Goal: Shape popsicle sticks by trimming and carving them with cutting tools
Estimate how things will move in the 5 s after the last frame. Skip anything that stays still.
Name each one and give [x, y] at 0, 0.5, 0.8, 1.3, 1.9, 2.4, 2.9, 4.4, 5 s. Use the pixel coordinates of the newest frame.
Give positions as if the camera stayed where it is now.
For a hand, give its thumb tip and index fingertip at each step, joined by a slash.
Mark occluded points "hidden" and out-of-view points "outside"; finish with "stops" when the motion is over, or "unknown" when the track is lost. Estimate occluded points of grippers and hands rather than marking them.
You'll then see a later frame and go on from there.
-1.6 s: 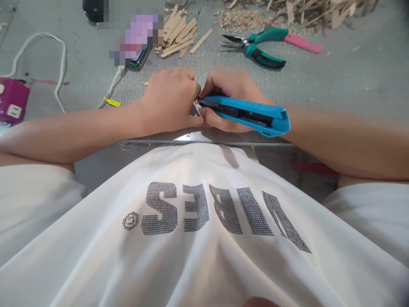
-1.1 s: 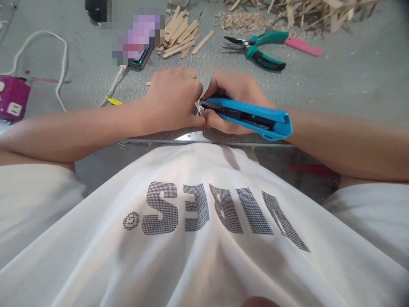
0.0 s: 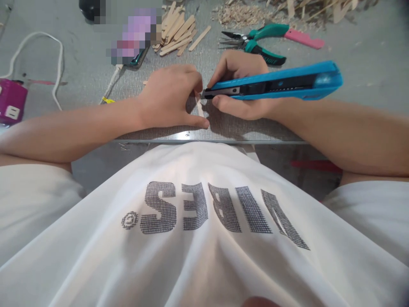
blue utility knife: [272, 85] [306, 55] [335, 35] [314, 58] [271, 95] [253, 107] [249, 112] [253, 114] [255, 114]
wooden popsicle stick: [200, 107] [200, 113] [205, 115] [195, 116] [190, 110] stops
left hand: [205, 122]/[199, 96] [203, 126]/[219, 77] [192, 117]/[206, 94] [191, 107]/[191, 109] [183, 106]/[173, 112] [179, 107]/[172, 112] stops
right hand: [215, 103]/[215, 93] [224, 92]/[222, 80] [240, 75]/[236, 69] [225, 102]/[224, 94] [211, 113]/[207, 104] [206, 118]/[197, 107] [204, 119]/[196, 108] [207, 120]/[201, 112] [208, 120]/[202, 112]

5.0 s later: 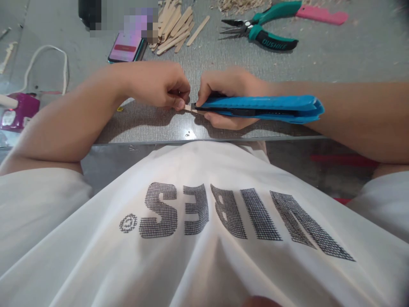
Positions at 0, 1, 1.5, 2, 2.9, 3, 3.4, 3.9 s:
blue utility knife: [259, 107] [256, 103] [253, 107] [253, 109] [255, 115] [255, 115] [257, 115] [259, 116]

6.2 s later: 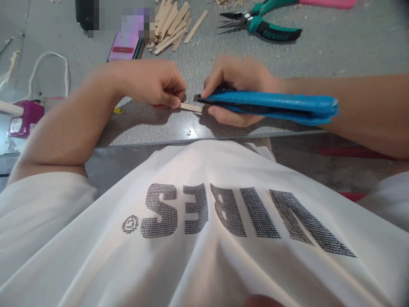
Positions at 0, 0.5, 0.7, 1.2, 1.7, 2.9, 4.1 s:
blue utility knife: [268, 105] [273, 66] [279, 65] [326, 38] [293, 55] [275, 71] [277, 64]
wooden popsicle stick: [189, 107] [204, 83] [199, 97] [198, 101] [196, 105] [194, 108] [194, 108]
left hand: [175, 106]/[167, 110] [211, 97]/[196, 96] [208, 101]/[202, 102] [201, 112]/[207, 83] [193, 128]/[209, 84] [188, 130]/[212, 88] [191, 127]/[213, 85]
right hand: [212, 114]/[204, 103] [222, 64]/[226, 30] [219, 69]/[228, 32] [224, 83]/[218, 81] [217, 96]/[209, 85] [212, 101]/[205, 87] [212, 97]/[206, 88]

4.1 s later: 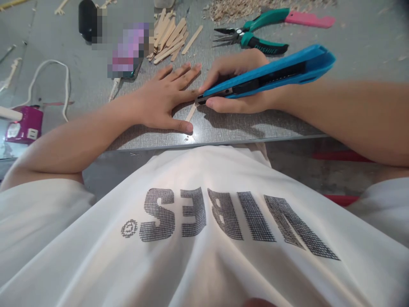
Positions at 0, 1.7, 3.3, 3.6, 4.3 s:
blue utility knife: [267, 77] [272, 76] [269, 82] [268, 81] [288, 50]
right hand: [208, 105]/[203, 96] [214, 104]/[211, 100] [205, 109]/[200, 99] [206, 108]/[202, 103] [211, 89]/[207, 85]

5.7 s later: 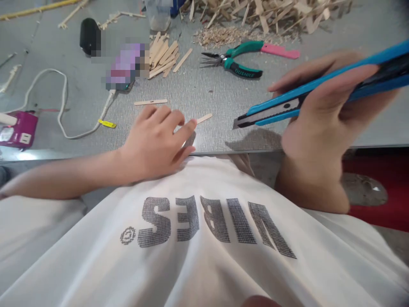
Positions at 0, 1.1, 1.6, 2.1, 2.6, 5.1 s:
blue utility knife: [320, 94] [280, 132] [278, 142] [265, 152] [266, 153] hidden
wooden popsicle stick: [198, 121] [204, 146] [207, 147] [205, 146] stops
left hand: [190, 144]/[195, 124] [186, 150]/[196, 144] [192, 151]/[197, 146] [192, 154]/[199, 147] [191, 155]/[200, 146] [188, 151]/[199, 145]
right hand: [359, 66]/[296, 94] [239, 128]/[234, 129] [296, 123]/[261, 140] [339, 146]/[249, 156] [342, 156]/[250, 157] unknown

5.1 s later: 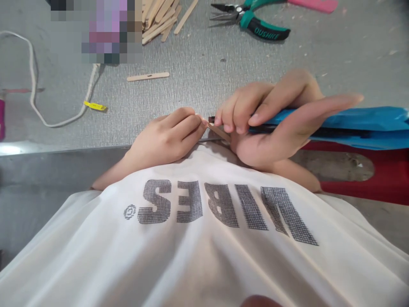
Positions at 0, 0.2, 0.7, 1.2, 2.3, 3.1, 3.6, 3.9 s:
blue utility knife: hidden [311, 129] [310, 138] [313, 143] [315, 148] [313, 146] [312, 140] [309, 134]

